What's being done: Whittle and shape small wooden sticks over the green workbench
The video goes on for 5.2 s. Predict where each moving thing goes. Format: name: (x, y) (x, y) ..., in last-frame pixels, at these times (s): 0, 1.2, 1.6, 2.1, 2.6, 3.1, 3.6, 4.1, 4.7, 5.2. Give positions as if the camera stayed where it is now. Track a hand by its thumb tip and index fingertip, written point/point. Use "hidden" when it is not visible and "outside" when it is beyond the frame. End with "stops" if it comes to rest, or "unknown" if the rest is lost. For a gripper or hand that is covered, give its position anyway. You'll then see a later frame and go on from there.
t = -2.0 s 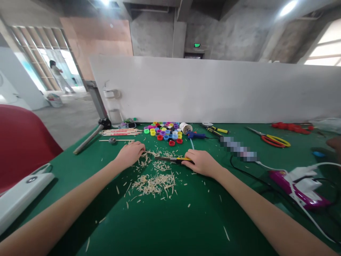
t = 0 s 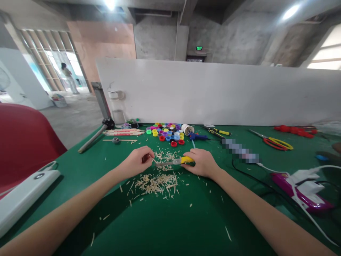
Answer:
small wooden stick: (154, 160) (162, 163) (168, 161) (161, 160) (160, 158) (159, 160) (159, 160) (159, 161) (174, 171) (160, 159)
left hand: (151, 160)/(153, 160) (162, 172)/(163, 173) (167, 165)/(168, 164) (163, 163)/(165, 164) (161, 162)/(163, 163) (160, 164)/(162, 164) (163, 164)/(161, 166) (162, 165)/(161, 166) (173, 173)/(173, 179) (164, 164)/(161, 170)
right hand: (186, 164)/(186, 158) (178, 163)/(188, 160) (177, 155)/(188, 155) (174, 161)/(183, 159) (171, 161)/(181, 160) (169, 163)/(178, 160) (167, 164)/(178, 162) (167, 164)/(177, 162) (171, 160)/(181, 160) (169, 164)/(179, 160)

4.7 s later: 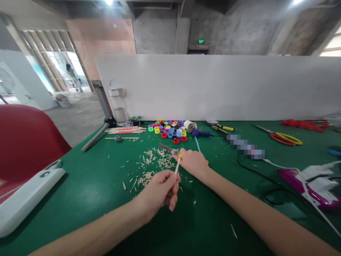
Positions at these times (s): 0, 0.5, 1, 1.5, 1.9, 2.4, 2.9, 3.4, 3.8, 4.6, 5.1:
yellow utility knife: (180, 154) (177, 157) (176, 157) (176, 159) (181, 152) (182, 152) (182, 152) (181, 155) (186, 151) stops
small wooden stick: (177, 168) (162, 156) (160, 158) (160, 160) (198, 193) (161, 155) (171, 159) (161, 159) (185, 177) (203, 196) (179, 165)
left hand: (176, 170)/(175, 176) (167, 161)/(163, 167) (163, 161)/(162, 165) (167, 163)/(162, 170) (196, 195)/(189, 201) (165, 159)/(167, 160) (173, 165)/(174, 173) (168, 161)/(168, 168) (186, 193)/(188, 204) (186, 206)/(189, 209) (174, 177)/(176, 184)
right hand: (173, 157)/(183, 157) (171, 161)/(181, 157) (170, 160)/(181, 157) (170, 160)/(179, 157) (175, 155)/(185, 156) (176, 155)/(184, 156) (176, 153)/(184, 157) (176, 156)/(184, 159) (180, 152)/(188, 156) stops

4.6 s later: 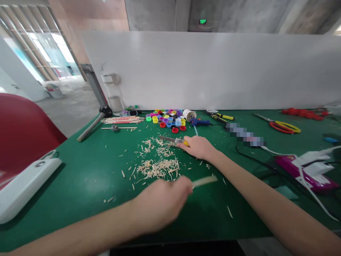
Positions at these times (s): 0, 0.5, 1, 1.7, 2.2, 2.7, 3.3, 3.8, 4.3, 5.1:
yellow utility knife: (184, 142) (186, 141) (186, 140) (184, 141) (184, 141) (184, 142) (178, 143) (182, 126) (179, 145) (180, 145)
small wooden stick: (201, 182) (178, 153) (201, 221) outside (157, 216) (146, 178) (159, 140) (173, 154) (159, 145) (160, 145)
left hand: (184, 191)/(188, 194) (172, 164)/(175, 171) (173, 211)/(182, 218) (165, 247)/(173, 252) unknown
right hand: (178, 144)/(188, 146) (179, 142)/(189, 145) (180, 142)/(189, 145) (179, 143)/(188, 146) (178, 144)/(187, 146) (178, 144)/(188, 146) (173, 147)/(180, 149) (180, 130)/(183, 138) (173, 148)/(180, 150) (174, 149)/(181, 151)

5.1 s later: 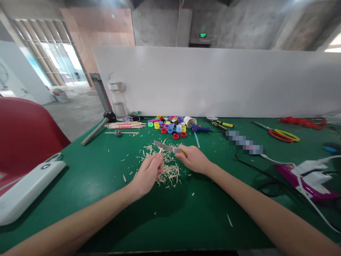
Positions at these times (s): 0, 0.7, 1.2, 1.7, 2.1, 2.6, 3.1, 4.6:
yellow utility knife: (181, 151) (182, 145) (183, 141) (184, 139) (181, 144) (182, 145) (183, 153) (178, 151)
right hand: (174, 154)/(181, 157) (177, 146)/(184, 151) (180, 142)/(185, 149) (181, 142)/(186, 148) (178, 146)/(184, 151) (178, 146)/(186, 151) (177, 155)/(184, 157) (171, 153)/(179, 157)

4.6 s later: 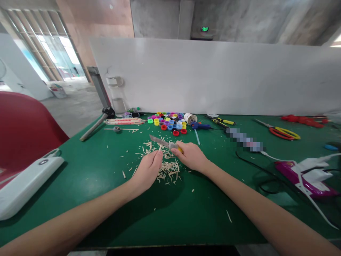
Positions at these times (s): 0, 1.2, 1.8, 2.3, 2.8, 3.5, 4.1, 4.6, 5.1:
yellow utility knife: (177, 147) (179, 144) (182, 141) (180, 146) (184, 140) (181, 145) stops
small wooden stick: (160, 149) (158, 144) (166, 147) (159, 148) (158, 145) (177, 158) (160, 151) (163, 153) (164, 147)
left hand: (160, 151)/(158, 164) (160, 146)/(154, 159) (164, 152)/(155, 169) (163, 151)/(157, 167) (162, 148)/(157, 163) (179, 166)/(173, 183) (165, 155)/(162, 167) (174, 166)/(169, 185) (167, 153)/(162, 170)
right hand: (171, 150)/(178, 153) (172, 146)/(181, 151) (177, 143)/(185, 147) (174, 148)/(181, 150) (180, 143)/(187, 148) (175, 146)/(184, 149) (175, 152)/(183, 155) (175, 147)/(181, 151) (176, 149)/(185, 151)

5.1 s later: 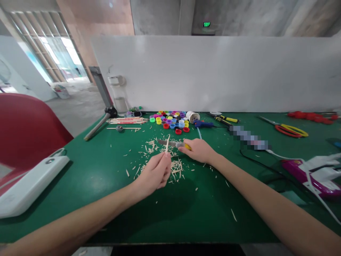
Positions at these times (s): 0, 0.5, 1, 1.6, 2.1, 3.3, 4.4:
small wooden stick: (167, 146) (171, 150) (175, 156) (179, 161) (161, 142) (164, 150) (165, 145)
left hand: (171, 152)/(166, 169) (173, 156)/(169, 170) (173, 161)/(168, 169) (172, 165)/(165, 168) (159, 145)/(154, 156) (165, 152)/(161, 168) (166, 153)/(163, 165)
right hand: (179, 148)/(188, 150) (177, 151)/(188, 151) (176, 151)/(186, 151) (179, 153)/(187, 151) (182, 146)/(189, 148) (175, 152)/(181, 153) (178, 143)/(185, 147)

